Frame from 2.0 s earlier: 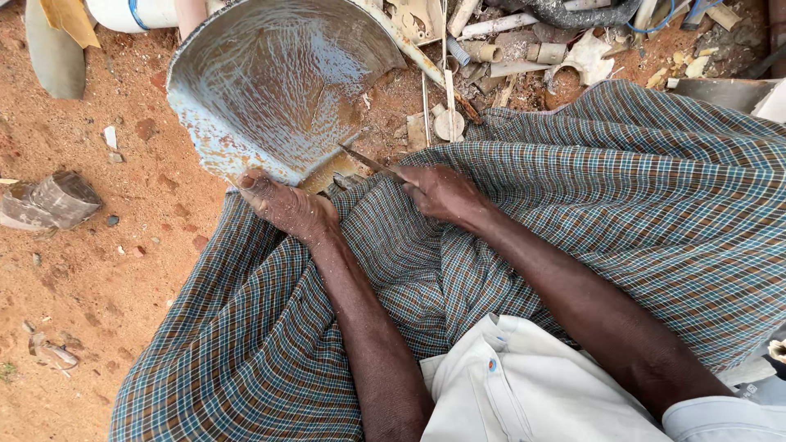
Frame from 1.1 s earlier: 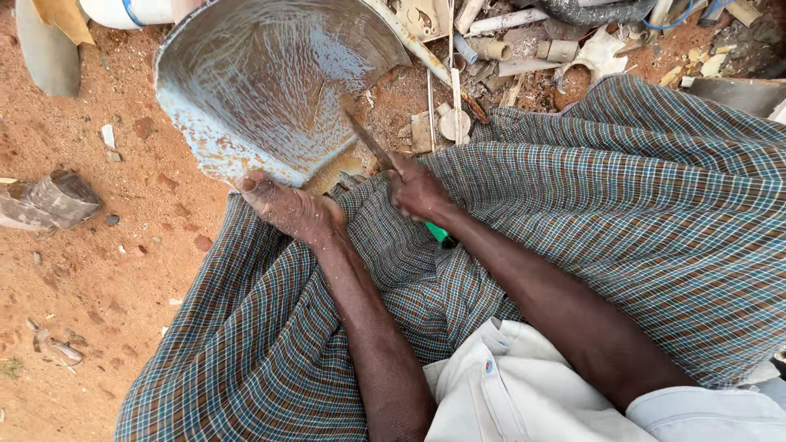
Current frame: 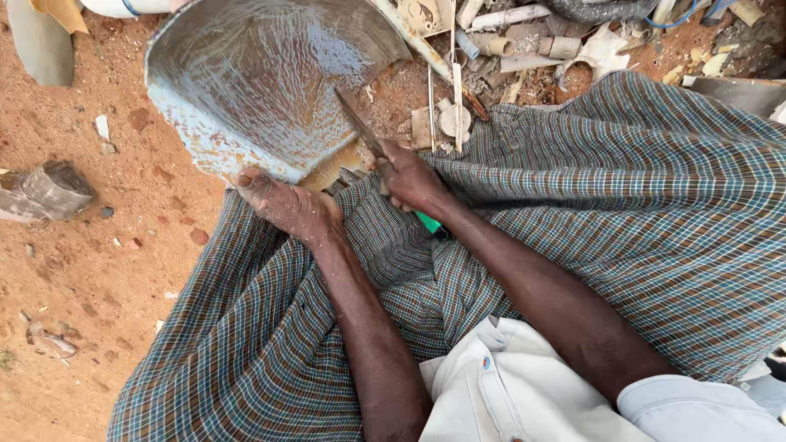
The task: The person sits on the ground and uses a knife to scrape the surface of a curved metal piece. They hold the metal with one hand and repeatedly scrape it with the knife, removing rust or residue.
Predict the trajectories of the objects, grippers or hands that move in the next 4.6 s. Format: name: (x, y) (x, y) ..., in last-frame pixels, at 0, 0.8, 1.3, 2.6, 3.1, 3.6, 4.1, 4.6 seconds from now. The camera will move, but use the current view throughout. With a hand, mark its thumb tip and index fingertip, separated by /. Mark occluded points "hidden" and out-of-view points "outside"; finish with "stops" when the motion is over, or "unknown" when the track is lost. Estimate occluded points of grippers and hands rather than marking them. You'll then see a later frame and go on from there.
curved rusty blue-gray metal piece: (267, 77) (286, 107) (275, 87) (289, 94) (287, 82) (280, 81) (285, 88) (294, 85)
green-handled knife: (382, 156) (399, 176) (384, 144) (407, 167) (392, 144) (391, 144) (401, 162) (397, 151)
right hand: (385, 167)/(376, 154) (388, 171)/(384, 153) (384, 161)/(380, 155) (394, 167)/(391, 161) (399, 161)/(398, 156) (396, 157)/(393, 157) (394, 163)/(396, 146) (398, 159)/(397, 158)

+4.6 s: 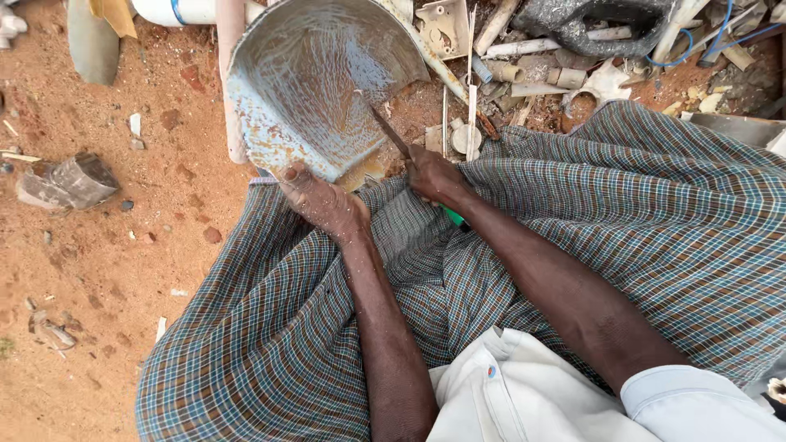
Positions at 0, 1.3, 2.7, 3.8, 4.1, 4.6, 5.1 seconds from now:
curved rusty blue-gray metal piece: (322, 83) (311, 103) (316, 74) (326, 82) (324, 83) (323, 81) (322, 89)
green-handled knife: (410, 158) (412, 169) (419, 184) (425, 170) (412, 180) (423, 169) (415, 175)
left hand: (284, 180)/(283, 163) (286, 184)/(290, 169) (295, 176)/(286, 168) (297, 177)/(285, 168) (297, 178)/(298, 170) (316, 171)/(294, 171) (297, 180)/(295, 169)
right hand: (410, 166)/(409, 166) (406, 170)/(403, 166) (413, 191)/(412, 196) (432, 181)/(427, 155) (417, 186)/(410, 154) (419, 172)/(411, 139) (424, 183)/(411, 153)

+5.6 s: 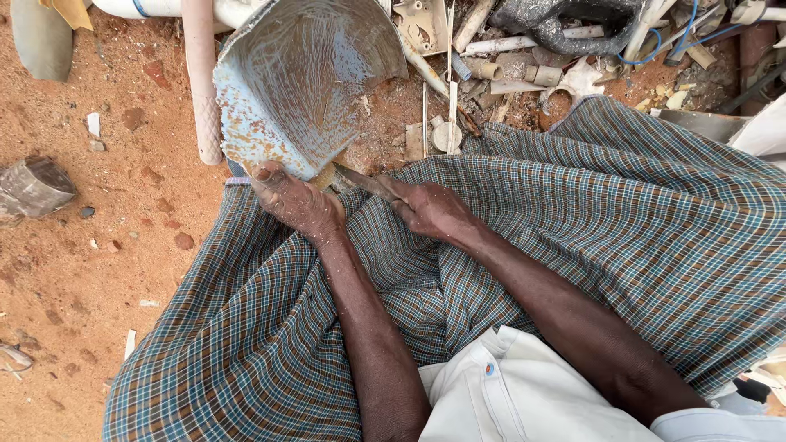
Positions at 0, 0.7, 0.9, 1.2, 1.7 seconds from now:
green-handled knife: (386, 192) (401, 168) (393, 174) stops
left hand: (286, 176)/(267, 171) (291, 174)/(269, 176) (275, 177)/(280, 168) (267, 177)/(277, 166) (264, 176)/(269, 163)
right hand: (399, 203)/(384, 172) (408, 180)/(397, 149) (395, 191)/(386, 160) (398, 190)/(387, 155) (397, 184)/(382, 144)

